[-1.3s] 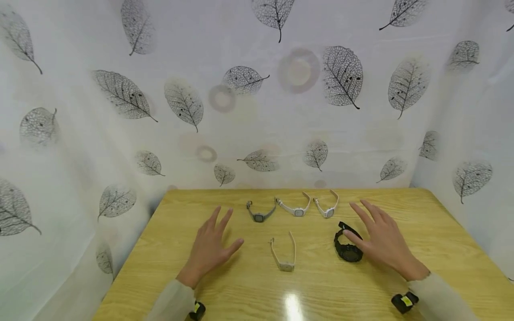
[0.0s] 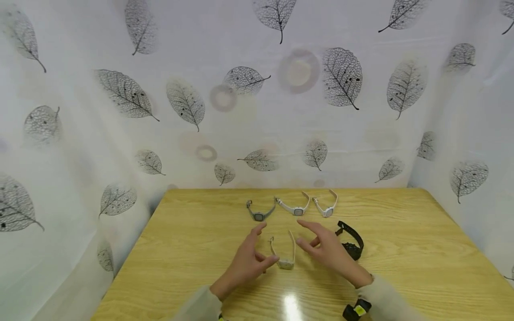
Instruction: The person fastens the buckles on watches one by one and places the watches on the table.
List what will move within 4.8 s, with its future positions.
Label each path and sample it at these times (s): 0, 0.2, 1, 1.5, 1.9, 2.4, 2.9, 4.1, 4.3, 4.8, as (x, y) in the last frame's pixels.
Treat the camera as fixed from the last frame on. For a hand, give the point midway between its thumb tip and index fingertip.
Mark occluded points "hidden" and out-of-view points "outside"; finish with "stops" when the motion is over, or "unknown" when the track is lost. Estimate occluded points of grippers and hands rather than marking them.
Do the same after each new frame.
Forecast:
beige wristwatch: (285, 264) (285, 264) (285, 264) (286, 263) (286, 261) (287, 250) (287, 241) stops
left hand: (273, 240) (273, 240) (277, 244) (278, 247) (279, 248) (278, 235) (278, 226) (277, 222) (276, 223) (280, 221)
right hand: (296, 232) (295, 235) (290, 244) (291, 247) (292, 246) (295, 234) (296, 222) (294, 218) (294, 221) (292, 223)

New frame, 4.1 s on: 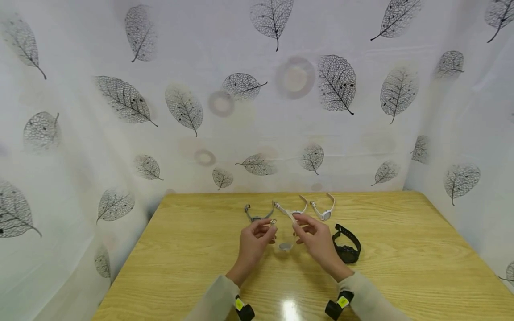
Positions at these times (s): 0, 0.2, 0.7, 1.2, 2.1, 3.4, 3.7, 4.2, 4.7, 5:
beige wristwatch: (284, 245) (285, 246) (287, 243) (286, 245) (285, 246) (282, 247) (280, 247) (279, 246) (277, 237) (277, 237)
right hand: (292, 221) (291, 224) (289, 226) (286, 228) (283, 229) (282, 236) (282, 237) (281, 238) (282, 219) (273, 221)

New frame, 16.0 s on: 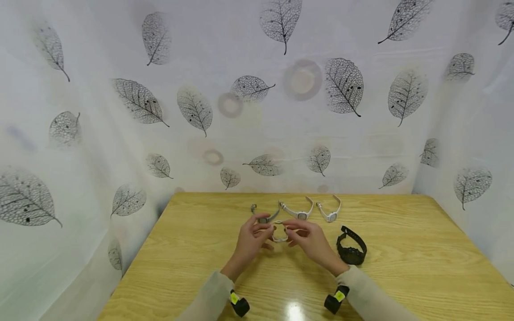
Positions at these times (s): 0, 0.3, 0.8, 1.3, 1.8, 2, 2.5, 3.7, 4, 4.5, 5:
left hand: (273, 223) (274, 232) (274, 234) (270, 236) (269, 236) (269, 236) (269, 236) (273, 222) (285, 218) (305, 221) (322, 227)
right hand: (285, 228) (284, 229) (281, 232) (276, 235) (275, 234) (275, 234) (273, 234) (293, 221) (308, 217) (343, 217) (367, 226)

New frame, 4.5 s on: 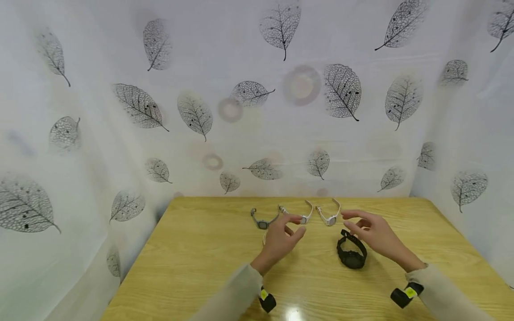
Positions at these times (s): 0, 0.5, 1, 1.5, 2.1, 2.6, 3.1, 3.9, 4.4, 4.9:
left hand: (305, 224) (322, 231) (334, 235) (342, 238) (344, 242) (344, 244) (343, 244) (342, 234) stops
right hand: (343, 220) (367, 229) (368, 233) (365, 238) (359, 243) (359, 245) (358, 243) (362, 231) (360, 225) (357, 226)

